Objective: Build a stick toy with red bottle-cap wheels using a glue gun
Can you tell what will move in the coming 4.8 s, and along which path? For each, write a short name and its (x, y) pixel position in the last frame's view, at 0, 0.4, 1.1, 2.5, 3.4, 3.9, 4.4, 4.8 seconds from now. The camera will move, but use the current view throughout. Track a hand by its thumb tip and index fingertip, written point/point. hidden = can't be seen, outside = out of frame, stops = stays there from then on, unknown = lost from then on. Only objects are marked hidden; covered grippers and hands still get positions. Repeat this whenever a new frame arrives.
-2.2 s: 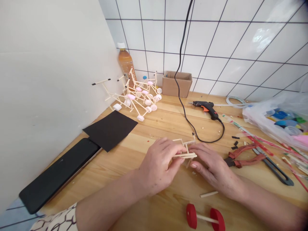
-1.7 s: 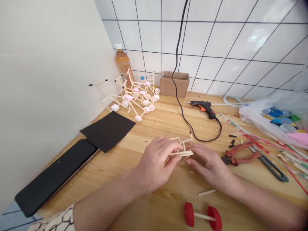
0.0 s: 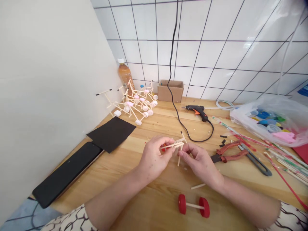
wooden stick tricycle frame with orange wheel: (179, 144) (178, 142) (176, 140) (175, 139) (175, 140) (173, 139) (172, 140) (173, 148)
left hand: (174, 147)/(175, 145) (176, 146)/(176, 145) (176, 145)/(174, 147) (175, 146)/(173, 149) (174, 144)/(173, 147) (171, 142)/(169, 140) (168, 140)/(165, 135) (171, 147)/(168, 144)
right hand: (180, 152)/(183, 157) (179, 149)/(183, 155) (175, 146)/(180, 152) (176, 146)/(178, 152) (174, 146)/(172, 148) (173, 147)/(172, 148) (184, 146)/(185, 146) (184, 149)/(183, 148)

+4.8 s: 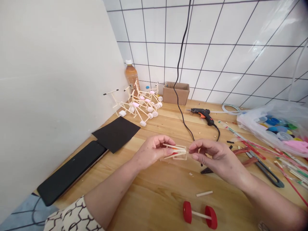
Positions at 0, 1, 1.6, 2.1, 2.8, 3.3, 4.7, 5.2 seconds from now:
right hand: (191, 154)/(190, 153) (186, 160)/(189, 160) (188, 157)/(189, 156) (188, 159)/(184, 153) (187, 159)/(183, 155) (186, 160)/(183, 153) (187, 159)/(183, 156) (187, 161)/(183, 154)

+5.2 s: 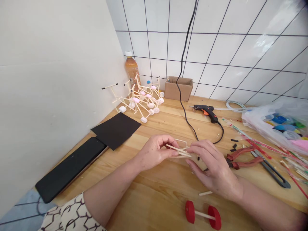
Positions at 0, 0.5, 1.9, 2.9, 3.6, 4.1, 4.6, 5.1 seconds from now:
wooden stick tricycle frame with orange wheel: (183, 151) (183, 152) (183, 148) (187, 142) (190, 143) (191, 147) (190, 144) (191, 143)
left hand: (180, 154)/(179, 151) (179, 154)/(178, 151) (179, 149)/(174, 146) (176, 140)/(176, 137) (179, 148)/(179, 140) (184, 156)/(185, 149) (186, 157)/(188, 153) (186, 155)/(188, 154)
right hand: (191, 160)/(187, 153) (190, 158)/(187, 155) (196, 152)/(195, 137) (202, 138)/(202, 133) (205, 135)/(200, 127) (201, 133)/(196, 126) (199, 132)/(193, 123) (200, 135)/(197, 122)

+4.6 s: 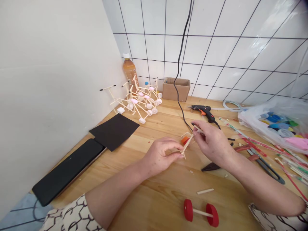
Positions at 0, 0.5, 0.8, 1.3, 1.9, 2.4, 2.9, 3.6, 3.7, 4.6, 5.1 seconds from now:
left hand: (184, 156)/(186, 152) (184, 154)/(185, 153) (183, 153)/(186, 152) (183, 152)/(186, 153) stops
right hand: (196, 131)/(190, 123) (197, 134)/(194, 121) (195, 156)/(191, 158) (185, 154)/(182, 160) (184, 155)/(181, 162) (182, 154)/(180, 161) (183, 154)/(180, 160) (183, 156)/(180, 161) (182, 157)/(179, 161) (183, 157)/(183, 163) (183, 156)/(182, 162)

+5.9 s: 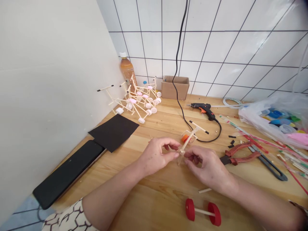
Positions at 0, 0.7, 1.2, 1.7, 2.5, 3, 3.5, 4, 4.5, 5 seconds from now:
axle with two red bottle-cap wheels: (203, 212) (203, 212) (202, 211) (190, 192) (179, 173) (179, 173) (179, 173) (179, 173) (179, 170) (182, 166)
left hand: (178, 155)/(181, 148) (170, 156)/(174, 155) (172, 159)/(174, 157) (173, 159)/(174, 158) (174, 157)/(175, 158) (174, 157)/(176, 158) (176, 158)/(177, 159) (177, 157)/(177, 160) (179, 157)/(178, 161) (182, 157)/(181, 161)
right hand: (188, 160)/(185, 161) (196, 150)/(199, 158) (216, 219)/(204, 202) (198, 195)/(201, 202) (186, 159)/(187, 164) (182, 159)/(181, 166) (182, 158)/(182, 164) (185, 165)/(190, 164) (192, 180)/(188, 176) (192, 171)/(190, 172)

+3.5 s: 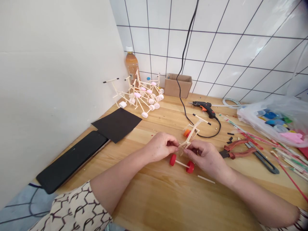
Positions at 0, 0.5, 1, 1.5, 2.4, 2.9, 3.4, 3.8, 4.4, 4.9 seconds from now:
axle with two red bottle-cap wheels: (182, 164) (182, 164) (182, 162) (184, 157) (188, 155) stops
left hand: (178, 150)/(180, 152) (180, 149)/(180, 151) (182, 148)/(182, 152) (185, 149)/(184, 152) (187, 151)/(185, 153) stops
right hand: (185, 149)/(185, 156) (188, 156)/(192, 156) (193, 171)/(190, 167) (194, 162)/(192, 164) (198, 161)/(197, 163) (198, 161)/(198, 163) (198, 161)/(197, 161) (197, 160)/(194, 154) (196, 154)/(193, 151) (195, 150)/(196, 154)

